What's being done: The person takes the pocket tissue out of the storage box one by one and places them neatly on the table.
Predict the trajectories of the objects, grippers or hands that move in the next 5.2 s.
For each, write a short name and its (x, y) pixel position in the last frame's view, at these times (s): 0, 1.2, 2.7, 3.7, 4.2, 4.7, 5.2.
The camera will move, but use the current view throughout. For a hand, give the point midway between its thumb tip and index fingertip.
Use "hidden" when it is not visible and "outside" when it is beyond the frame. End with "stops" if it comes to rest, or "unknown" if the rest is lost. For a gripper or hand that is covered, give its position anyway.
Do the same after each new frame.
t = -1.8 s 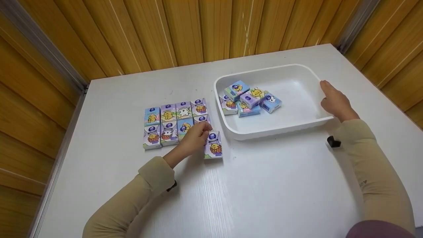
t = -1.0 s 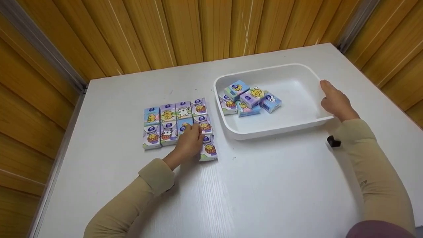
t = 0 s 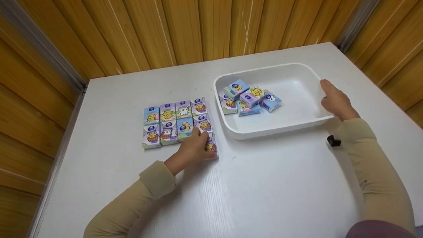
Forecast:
purple tissue pack with chick in basket: (228, 104) (228, 104) (232, 105) (236, 109) (237, 110) (238, 109) (232, 104)
left hand: (216, 150) (238, 129) (232, 107) (232, 114) (236, 113) (237, 112) (234, 106)

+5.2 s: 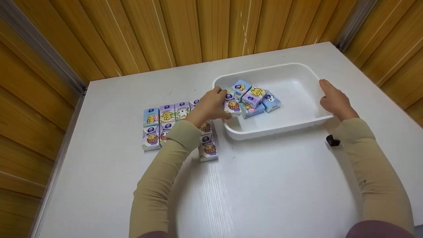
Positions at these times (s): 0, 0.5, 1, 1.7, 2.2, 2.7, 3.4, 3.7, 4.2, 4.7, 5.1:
purple tissue pack with chick in basket: (231, 104) (224, 110) (208, 119) (189, 137) (188, 147) (189, 151) (188, 151) (189, 150) (185, 146) stops
left hand: (233, 107) (227, 111) (211, 121) (191, 139) (190, 149) (191, 153) (192, 153) (195, 152) (206, 145) (225, 134) (235, 128)

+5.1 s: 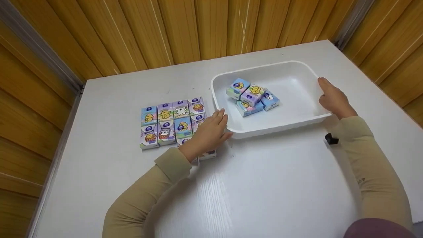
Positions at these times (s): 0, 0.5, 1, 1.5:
right hand: (325, 87) (325, 87) (312, 84) (281, 79)

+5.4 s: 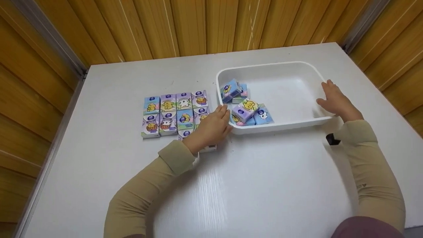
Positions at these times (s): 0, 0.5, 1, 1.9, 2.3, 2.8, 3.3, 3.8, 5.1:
purple tissue pack with yellow duck: (245, 110) (245, 110) (245, 110) (252, 112) (254, 112) (254, 113) (255, 114) stops

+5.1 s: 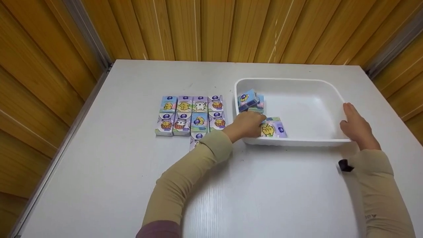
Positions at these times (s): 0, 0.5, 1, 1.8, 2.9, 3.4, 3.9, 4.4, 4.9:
purple tissue pack with yellow duck: (271, 129) (273, 129) (272, 128) (269, 125) (242, 113) (220, 120) (201, 126) (189, 132) (181, 140)
left hand: (268, 127) (273, 128) (267, 131) (267, 126) (241, 114) (219, 118) (200, 125) (187, 130) (179, 137)

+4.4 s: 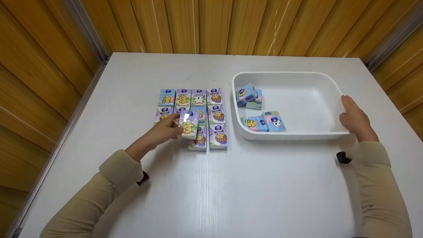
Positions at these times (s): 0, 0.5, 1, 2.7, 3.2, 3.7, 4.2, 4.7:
purple tissue pack with yellow duck: (188, 124) (180, 133) (179, 139) stops
left hand: (186, 123) (177, 131) (175, 137) (178, 141) (180, 134) (200, 122) (236, 116) (258, 113)

